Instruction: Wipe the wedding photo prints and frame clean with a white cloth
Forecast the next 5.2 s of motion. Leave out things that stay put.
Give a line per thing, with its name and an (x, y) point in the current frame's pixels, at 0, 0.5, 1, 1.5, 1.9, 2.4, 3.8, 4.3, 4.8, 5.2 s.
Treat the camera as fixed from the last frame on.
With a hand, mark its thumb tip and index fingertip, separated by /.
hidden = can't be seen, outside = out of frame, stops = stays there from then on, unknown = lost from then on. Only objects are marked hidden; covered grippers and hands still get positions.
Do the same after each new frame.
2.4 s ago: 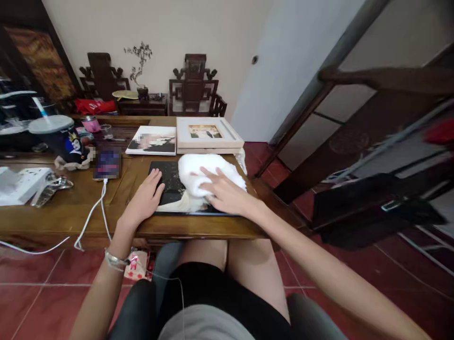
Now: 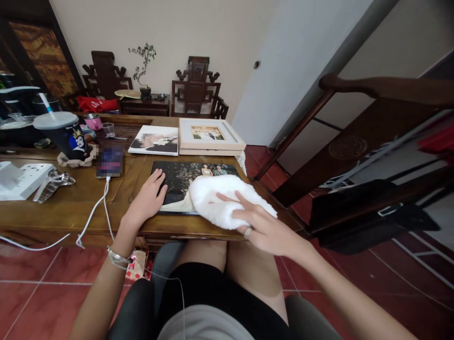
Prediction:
white fluffy cloth: (227, 200) (191, 174) (227, 192) (183, 162) (191, 160) (229, 172) (243, 207) (228, 166) (243, 202) (224, 162)
left hand: (167, 185)/(167, 175) (160, 173)/(163, 162) (172, 185)/(174, 177) (171, 186)/(172, 177) (171, 186)/(173, 177) (170, 186)/(171, 177) (167, 185)/(165, 173) stops
right hand: (240, 226)/(228, 231) (183, 190)/(173, 185) (235, 211)/(225, 215) (175, 165)/(167, 167) (188, 166)/(180, 166) (232, 187)/(231, 191) (261, 233)/(256, 235) (231, 179)/(236, 183) (260, 225)/(253, 226) (228, 169)/(231, 172)

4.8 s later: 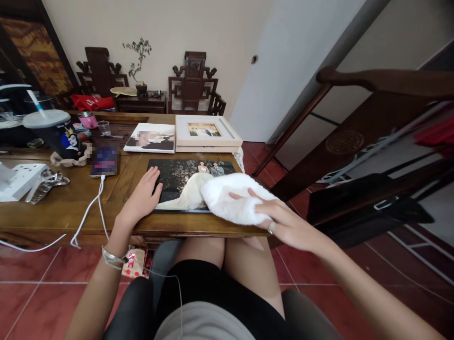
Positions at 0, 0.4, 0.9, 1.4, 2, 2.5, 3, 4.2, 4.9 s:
white fluffy cloth: (238, 198) (220, 159) (236, 211) (208, 161) (210, 201) (195, 160) (213, 193) (217, 164) (201, 158)
right hand: (256, 222)/(249, 223) (224, 166)/(227, 169) (252, 239)/(244, 243) (204, 168)/(200, 173) (221, 228)/(205, 233) (187, 171)/(177, 169) (226, 215)/(217, 221) (210, 172)/(203, 175) (198, 166)/(191, 169)

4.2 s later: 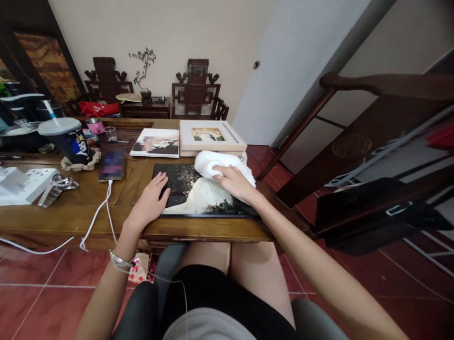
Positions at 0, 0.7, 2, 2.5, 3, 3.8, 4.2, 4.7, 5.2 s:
white fluffy cloth: (222, 168) (206, 163) hidden (249, 210) (229, 167) (230, 177) (230, 173) (220, 194) (213, 175)
right hand: (215, 176)/(208, 179) (203, 170)/(197, 173) unknown

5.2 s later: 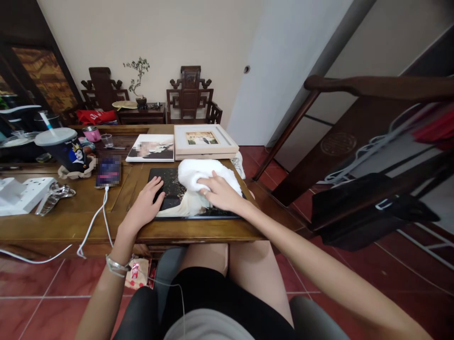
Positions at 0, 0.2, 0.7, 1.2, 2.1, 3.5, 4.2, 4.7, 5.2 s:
white fluffy cloth: (206, 178) (208, 202) (196, 168) (201, 199) (182, 197) (219, 166) (227, 185) (221, 172) (230, 200)
left hand: (165, 192)/(165, 182) (165, 192)/(166, 182) (165, 192)/(165, 182) (164, 192)/(166, 182) (152, 179)/(156, 168) (163, 191)/(164, 181) stops
right hand: (203, 190)/(196, 193) (213, 226)/(203, 231) (192, 176)/(188, 182) (199, 215)/(187, 216) (178, 217)/(166, 218) (220, 170)/(219, 174) (234, 195)/(241, 199) (226, 181)/(232, 184) (246, 219)/(246, 221)

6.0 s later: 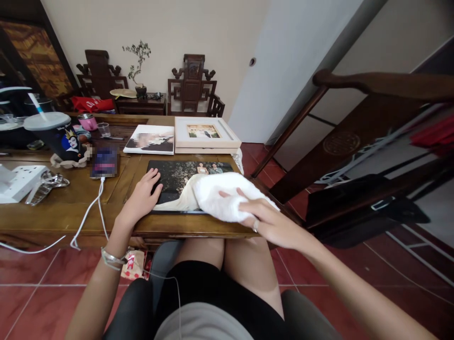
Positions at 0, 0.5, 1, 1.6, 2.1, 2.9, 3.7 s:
white fluffy cloth: (229, 196) (212, 166) (217, 193) (199, 160) (206, 201) (192, 168) (200, 164)
right hand: (239, 218)/(237, 221) (216, 174)/(220, 177) (223, 216)/(218, 222) (198, 168)/(199, 171) (215, 226)/(208, 234) (188, 180)/(180, 184) (193, 171)/(186, 173)

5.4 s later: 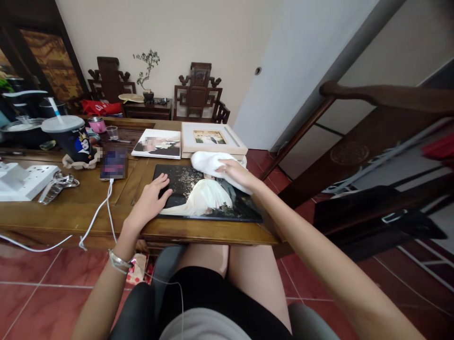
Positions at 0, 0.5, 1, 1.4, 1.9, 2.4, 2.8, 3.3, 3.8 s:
white fluffy cloth: (216, 166) (238, 206) (226, 167) (245, 199) (232, 175) (238, 189) (233, 194) (224, 172) (219, 198)
right hand: (212, 169)/(206, 168) (250, 229)/(246, 228) (230, 174)/(232, 177) (252, 220)/(253, 223) (238, 184)/(242, 187) (247, 205)/(248, 208) (243, 210)/(243, 212) (221, 186)/(217, 191) (225, 219)/(218, 224)

